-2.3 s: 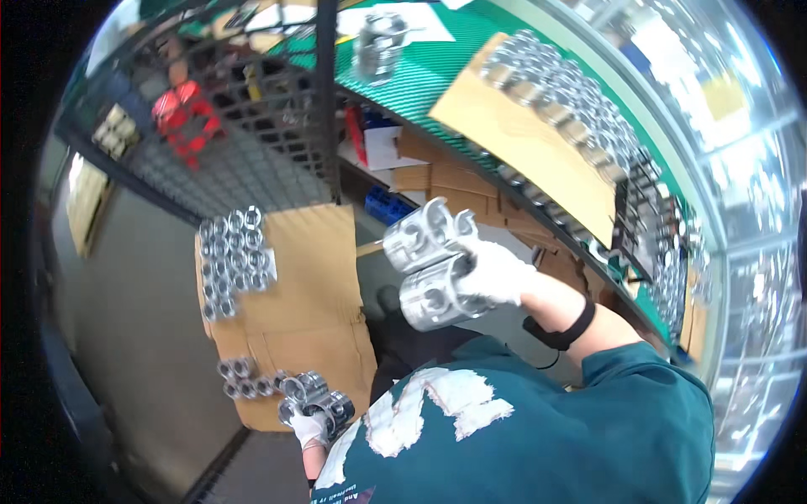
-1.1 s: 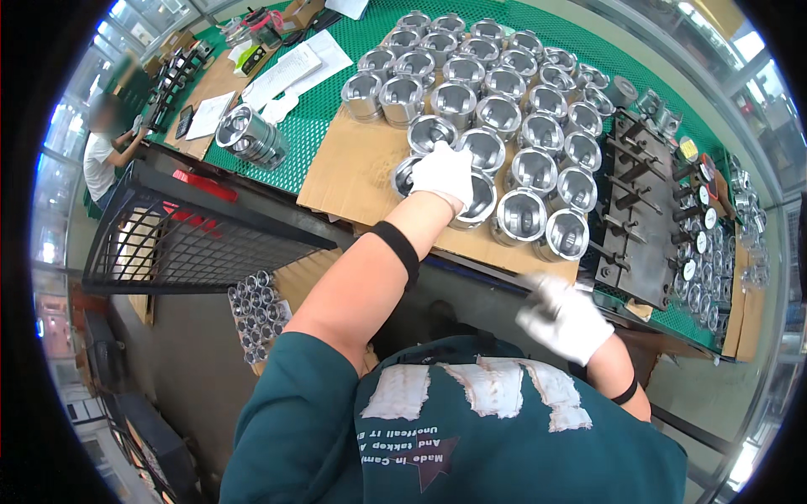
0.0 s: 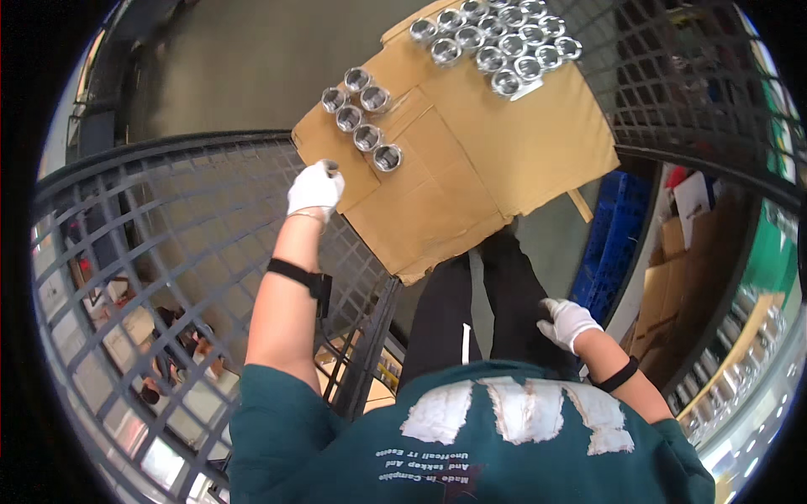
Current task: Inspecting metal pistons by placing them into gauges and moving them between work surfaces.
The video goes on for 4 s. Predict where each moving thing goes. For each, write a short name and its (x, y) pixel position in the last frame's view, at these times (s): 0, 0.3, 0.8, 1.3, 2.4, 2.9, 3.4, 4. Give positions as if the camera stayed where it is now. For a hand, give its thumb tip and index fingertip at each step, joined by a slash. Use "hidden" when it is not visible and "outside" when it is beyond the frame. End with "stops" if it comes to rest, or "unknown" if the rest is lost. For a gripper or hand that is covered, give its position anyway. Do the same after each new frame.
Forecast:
bunch of silver pistons: (377, 147) (386, 130) (379, 140) (335, 113) (373, 154) (486, 284) (654, 343) (761, 329)
left hand: (336, 170)/(332, 164) (372, 143)/(371, 144) (369, 164)/(363, 162) (318, 127)/(313, 125) (395, 163)/(390, 154) (481, 298)/(458, 263) (630, 333)/(642, 280) (758, 340)/(761, 332)
right hand: (540, 324)/(545, 303) (517, 312)/(524, 282) (524, 296)/(527, 270) (525, 297)/(527, 272) (524, 291)/(527, 269) (595, 324)/(597, 316) (639, 434)/(643, 418) (653, 467)/(662, 456)

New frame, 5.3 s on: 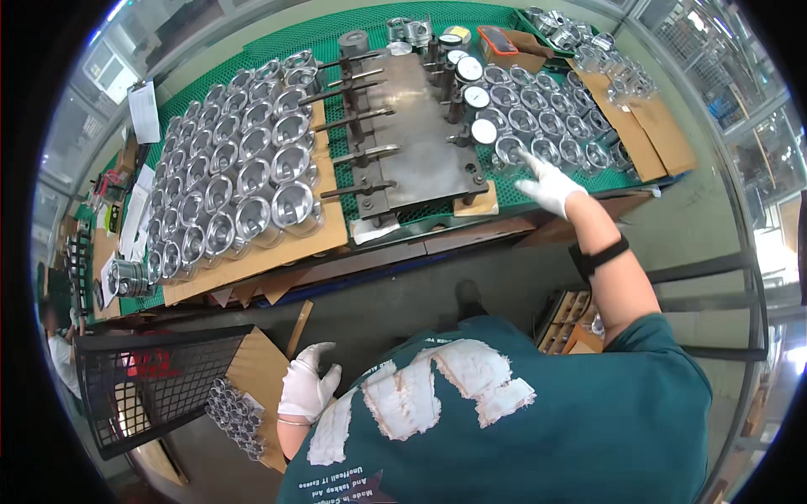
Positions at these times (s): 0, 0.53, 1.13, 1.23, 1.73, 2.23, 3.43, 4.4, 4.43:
bunch of four silver pistons: (520, 135) (507, 141) (511, 148) (510, 150) (534, 172) (625, 340) (557, 428) (599, 379) (601, 376)
bunch of four silver pistons: (576, 140) (576, 140) (576, 140) (576, 140) (576, 140) (576, 140) (566, 140) (603, 286) (597, 291)
left hand: (337, 369)/(332, 348) (425, 353)/(410, 336) (440, 353)/(422, 339) (439, 351)/(422, 338) (436, 317)/(430, 301) (572, 184)/(565, 155) (582, 157)/(570, 147) (608, 277)/(597, 268) (596, 289)/(591, 276)
right hand: (511, 192)/(511, 160) (504, 158)/(493, 135) (505, 150)/(496, 147) (505, 153)/(496, 150) (538, 190)/(525, 171) (614, 354)/(621, 344) (554, 424)/(554, 433) (595, 377)/(598, 382) (598, 373)/(601, 378)

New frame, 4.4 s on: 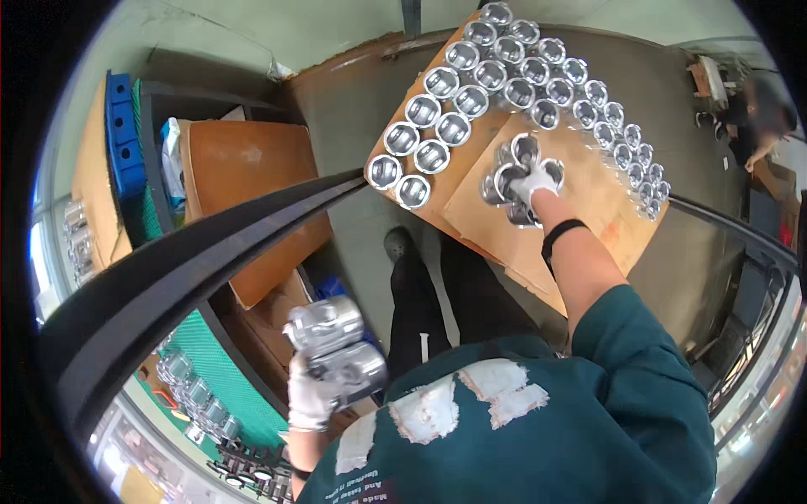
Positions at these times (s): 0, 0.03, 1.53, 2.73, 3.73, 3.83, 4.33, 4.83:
bunch of four silver pistons: (522, 180) (517, 172) (504, 146) stops
bunch of four silver pistons: (335, 349) (345, 344) (469, 205) hidden hidden hidden hidden hidden
bunch of four silver pistons: (179, 383) (179, 383) (179, 383) (179, 383) (183, 362) (185, 363) (200, 369) (266, 375)
left hand: (319, 374)/(313, 353) (342, 366)/(326, 345) (477, 219)/(482, 212) (207, 405)/(200, 413) (221, 397)/(213, 388) (219, 398)/(212, 389) (220, 398)/(210, 394) (209, 382)/(200, 373)
right hand: (516, 193)/(528, 168) (511, 181)/(524, 157) (566, 279)/(578, 260) (263, 360)/(255, 342) (186, 372)/(184, 365) (187, 372)/(186, 365) (205, 377)/(202, 366) (288, 397)/(271, 365)

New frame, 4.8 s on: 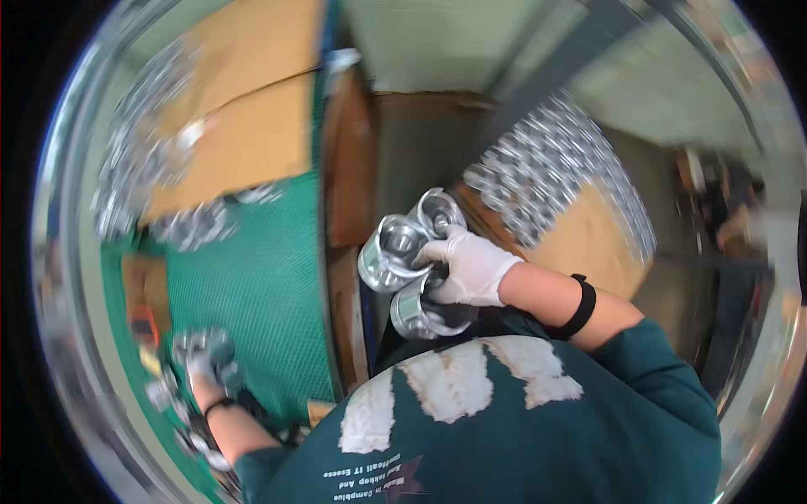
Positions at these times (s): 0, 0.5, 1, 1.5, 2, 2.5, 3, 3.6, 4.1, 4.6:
bunch of four silver pistons: (206, 360) (320, 344) (556, 290) (566, 272) (572, 238) (575, 235) (577, 238) hidden hidden hidden
bunch of four silver pistons: (419, 265) (599, 270) (591, 213) (593, 206) (597, 205) (597, 205) (597, 205) hidden hidden hidden
left hand: (214, 327)/(205, 314) (323, 355)/(292, 321) (546, 317)/(544, 295) (561, 294)/(561, 285) (565, 250)/(567, 247) (566, 246)/(571, 239) (515, 336)/(516, 315) outside outside outside
right hand: (436, 293)/(418, 262) (593, 273)/(597, 261) (585, 214)/(590, 209) (585, 210)/(593, 202) (616, 305)/(625, 292) (591, 334)/(597, 319) (584, 325)/(586, 309) (508, 385)/(490, 370) (422, 412)/(397, 409) (373, 491)/(348, 487)

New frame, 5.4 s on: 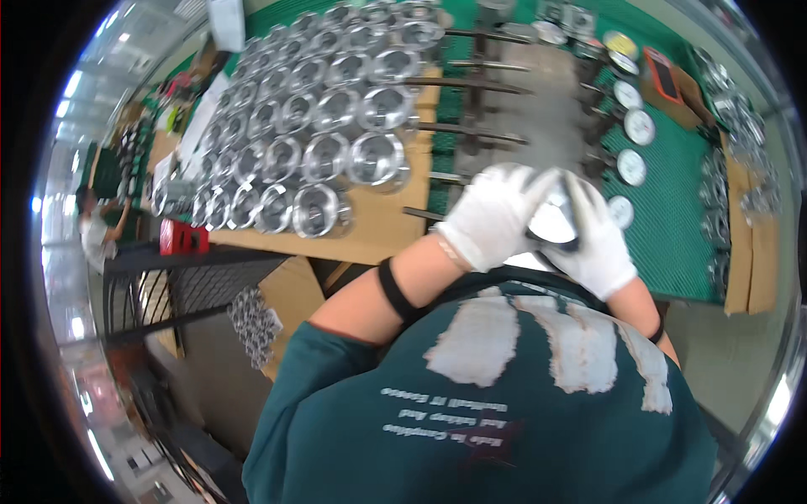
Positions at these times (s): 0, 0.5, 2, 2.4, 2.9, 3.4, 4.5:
silver metal piston: (552, 217) (570, 204) (563, 187) (681, 201) (618, 109) hidden hidden
silver metal piston: (320, 210) (320, 210) (320, 210) (318, 208) (316, 204) (394, 214) (565, 192)
left hand: (543, 238)/(556, 173) (548, 219)/(564, 170) (544, 218)/(558, 149) (471, 174)/(461, 116) (321, 200)/(297, 198) (347, 190)/(357, 194) (546, 218)/(562, 155)
right hand: (552, 243)/(572, 173) (594, 241)/(589, 226) (551, 256)/(568, 216) (689, 209)/(680, 179) (619, 114)/(607, 116) (650, 189)/(642, 160) (546, 259)/(564, 215)

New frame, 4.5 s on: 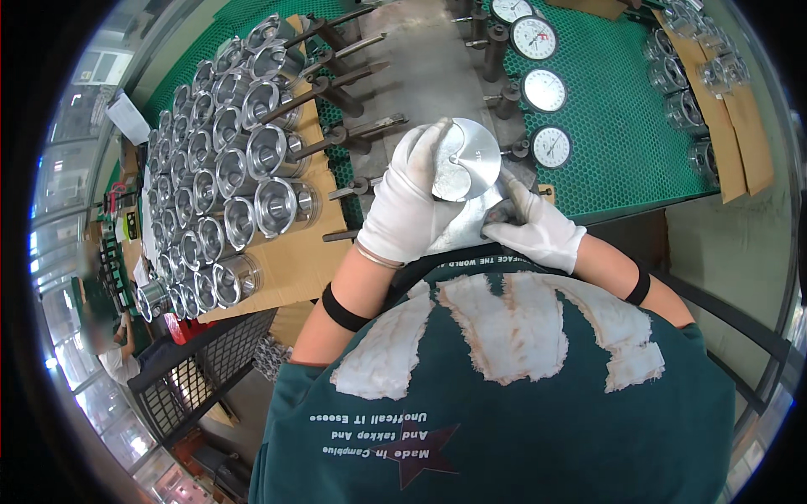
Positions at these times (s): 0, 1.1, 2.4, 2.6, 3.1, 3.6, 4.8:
silver metal piston: (464, 160) (557, 172) (565, 25) stops
silver metal piston: (284, 205) (284, 205) (459, 213) (459, 189) (465, 157) (463, 154) (601, 36)
left hand: (465, 190)/(446, 119) (409, 194)/(387, 140) (415, 228)/(419, 198) (451, 225)/(431, 153) (475, 195)/(447, 118) (469, 188)/(442, 114) (257, 245)/(243, 236)
right hand: (487, 230)/(496, 169) (580, 163)/(562, 112) (480, 266)/(459, 137) (470, 223)/(454, 138) (486, 227)/(496, 171) (484, 226)/(497, 167) (603, 40)/(596, 48)

